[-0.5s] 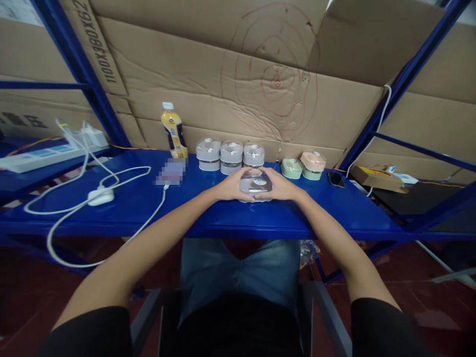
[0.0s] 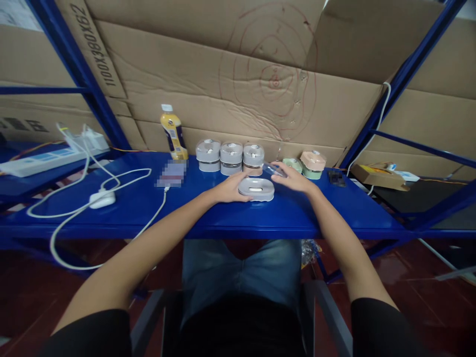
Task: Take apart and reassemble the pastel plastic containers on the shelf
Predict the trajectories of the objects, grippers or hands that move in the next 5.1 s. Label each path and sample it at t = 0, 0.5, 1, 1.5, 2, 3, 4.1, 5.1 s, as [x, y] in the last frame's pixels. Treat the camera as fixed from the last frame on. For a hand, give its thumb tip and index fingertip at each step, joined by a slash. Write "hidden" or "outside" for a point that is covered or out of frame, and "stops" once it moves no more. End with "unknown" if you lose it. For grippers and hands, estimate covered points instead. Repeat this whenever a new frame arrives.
gray container body: [257, 189] [247, 174] [252, 179] [259, 188] [258, 189] [271, 165] [277, 167] [277, 167]
gray container body: [253, 158] [253, 158] [253, 158] [253, 158] [253, 158] [253, 158] [252, 176] [249, 175]
clear container lid: [276, 170] [281, 172] [283, 168] [259, 182] [258, 183] [271, 161] stops
clear container lid: [253, 152] [253, 152] [253, 152] [253, 152] [253, 152] [253, 152] [253, 171] [282, 167]
left hand: [253, 201]/[258, 176] [245, 182]/[239, 180] [250, 188]/[247, 174] [258, 204]/[257, 168] [257, 204]/[257, 170] [251, 189]/[250, 178] [247, 174]/[248, 169] [246, 181]/[243, 181]
right hand: [269, 179]/[267, 166] [280, 181]/[281, 171] [278, 178]/[281, 163] [259, 199]/[252, 174] [256, 200]/[249, 175] [266, 169]/[267, 157] [257, 191]/[251, 167] [274, 177]/[275, 164]

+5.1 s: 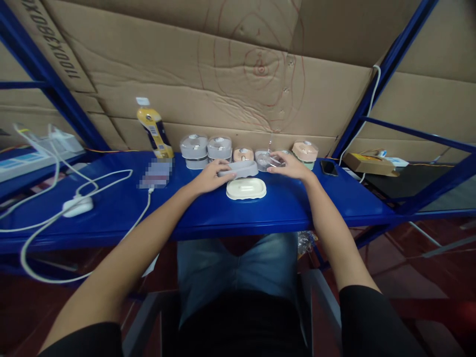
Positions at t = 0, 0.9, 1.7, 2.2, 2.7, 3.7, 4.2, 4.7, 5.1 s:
gray container body: [239, 171] [247, 184] [248, 187] [248, 186] [246, 186] [264, 153] [282, 148] stops
pink container body: [243, 157] [243, 157] [243, 157] [243, 157] [243, 157] [243, 157] [243, 158] [243, 163] [239, 166]
clear container lid: [273, 160] [249, 179] [250, 181] [249, 180] [246, 181] [265, 148] [283, 143] stops
left hand: [237, 177]/[234, 177] [248, 200]/[250, 165] [250, 205]/[252, 165] [247, 201]/[251, 162] [244, 200]/[248, 168] [236, 176]/[231, 156] [249, 174]/[254, 157] [250, 182]/[253, 167] [249, 184]/[251, 169]
right hand: [266, 171]/[266, 158] [247, 195]/[238, 173] [246, 199]/[239, 175] [244, 199]/[238, 174] [249, 202]/[239, 171] [260, 170]/[263, 146] [277, 154]/[292, 143] [279, 151]/[294, 146] [281, 149]/[295, 146]

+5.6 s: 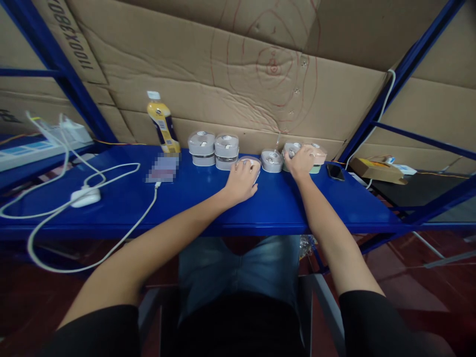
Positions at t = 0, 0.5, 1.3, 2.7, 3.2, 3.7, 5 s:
pink container body: [251, 166] [252, 166] [252, 169] [246, 164] [253, 181] [256, 183] [270, 149]
clear container lid: [251, 161] [252, 161] [252, 164] [273, 160] [267, 164] [259, 177] [272, 144]
left hand: [255, 184]/[257, 168] [255, 184]/[256, 169] [255, 180]/[253, 170] [242, 173]/[242, 174] [255, 190]/[249, 165] [258, 195]/[251, 158] [234, 162]/[237, 142]
right hand: [287, 153]/[303, 148] [287, 154]/[301, 147] [288, 149]/[291, 145] [268, 165]/[272, 156] [263, 178]/[261, 158] [253, 194]/[244, 170] [268, 152]/[280, 144]

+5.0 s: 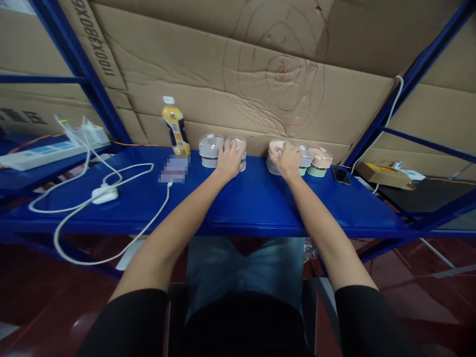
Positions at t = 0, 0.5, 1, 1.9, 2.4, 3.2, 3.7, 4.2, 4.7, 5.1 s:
pink container body: [277, 153] [276, 156] [260, 156] [261, 164] stops
gray container body: [235, 150] [235, 152] [235, 151] [234, 148] [234, 147] [233, 146] [262, 176] [254, 186] [259, 186] [249, 172]
clear container lid: [278, 148] [277, 151] [260, 150] [259, 158] stops
clear container lid: [235, 144] [235, 146] [236, 145] [235, 142] [234, 143] [233, 142] [263, 170] [255, 181] [282, 161] [282, 164]
left hand: [241, 165]/[244, 145] [239, 163]/[243, 148] [239, 161]/[241, 144] [238, 156]/[237, 137] [239, 155]/[237, 137] [239, 154]/[235, 136] [247, 185]/[261, 170] [255, 203]/[256, 170] [255, 195]/[258, 188] [245, 178]/[242, 177]
right hand: [274, 156]/[286, 148] [270, 158]/[286, 150] [257, 161]/[267, 150] [272, 156]/[281, 146] [294, 165]/[299, 149] [298, 155]/[300, 149] [263, 188]/[258, 154] [247, 198]/[246, 173] [275, 166]/[276, 160] [275, 170]/[277, 164]

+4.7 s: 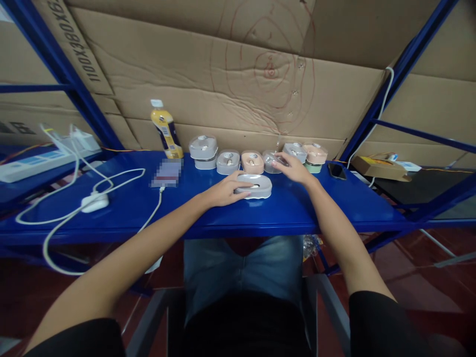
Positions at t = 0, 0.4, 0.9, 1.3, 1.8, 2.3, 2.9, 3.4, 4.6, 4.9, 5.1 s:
gray container body: [254, 185] [243, 171] [249, 181] [251, 185] [254, 187] [251, 186] [251, 186] [263, 166] [273, 154] stops
gray container body: [228, 165] [228, 165] [228, 165] [228, 165] [228, 165] [228, 165] [228, 165] [226, 164] [244, 190] [245, 189] [249, 192]
clear container lid: [276, 159] [276, 161] [274, 162] [253, 179] [254, 181] [251, 181] [251, 181] [263, 161] [273, 148] stops
clear container lid: [228, 159] [228, 159] [228, 159] [228, 159] [228, 159] [228, 159] [228, 159] [231, 157] [251, 184] [250, 183] [256, 176]
left hand: [250, 194]/[254, 187] [239, 178]/[237, 177] [249, 189]/[246, 172] [255, 201]/[249, 163] [254, 203]/[254, 167] [248, 200]/[250, 170] [249, 198]/[251, 171] [239, 171]/[236, 153] [249, 202]/[258, 179] [251, 203]/[251, 170] [250, 201]/[251, 168]
right hand: [269, 164]/[270, 158] [270, 168]/[272, 162] [264, 174]/[266, 160] [245, 193]/[244, 173] [245, 196]/[244, 175] [256, 201]/[245, 174] [256, 199]/[245, 173] [265, 174]/[264, 155] [250, 195]/[244, 167] [249, 202]/[243, 174] [254, 185]/[253, 170]

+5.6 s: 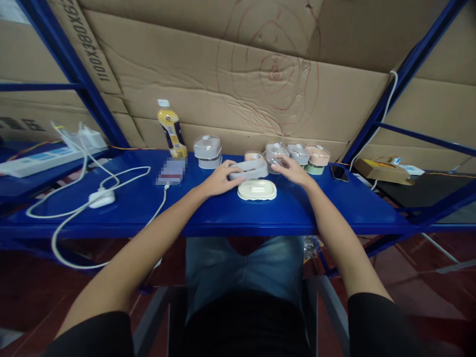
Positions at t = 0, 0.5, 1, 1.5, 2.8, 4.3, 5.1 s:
gray container body: [248, 171] [240, 172] [256, 185] [256, 187] [235, 162] stops
gray container body: [207, 150] [207, 150] [207, 150] [207, 150] [207, 150] [259, 189] [247, 174]
clear container lid: [277, 161] [278, 165] [257, 179] [256, 182] [235, 157] stops
clear container lid: [207, 144] [207, 144] [207, 144] [207, 144] [207, 144] [281, 165] [284, 167]
left hand: [245, 180]/[244, 176] [241, 181]/[237, 176] [258, 202]/[254, 166] [257, 200]/[257, 172] [239, 160]/[227, 152] [255, 201]/[261, 186] [245, 184]/[244, 173]
right hand: [269, 167]/[270, 159] [268, 175]/[270, 162] [255, 196]/[249, 172] [252, 199]/[248, 174] [248, 185]/[249, 177] [272, 171]/[272, 165] [275, 179]/[276, 164]

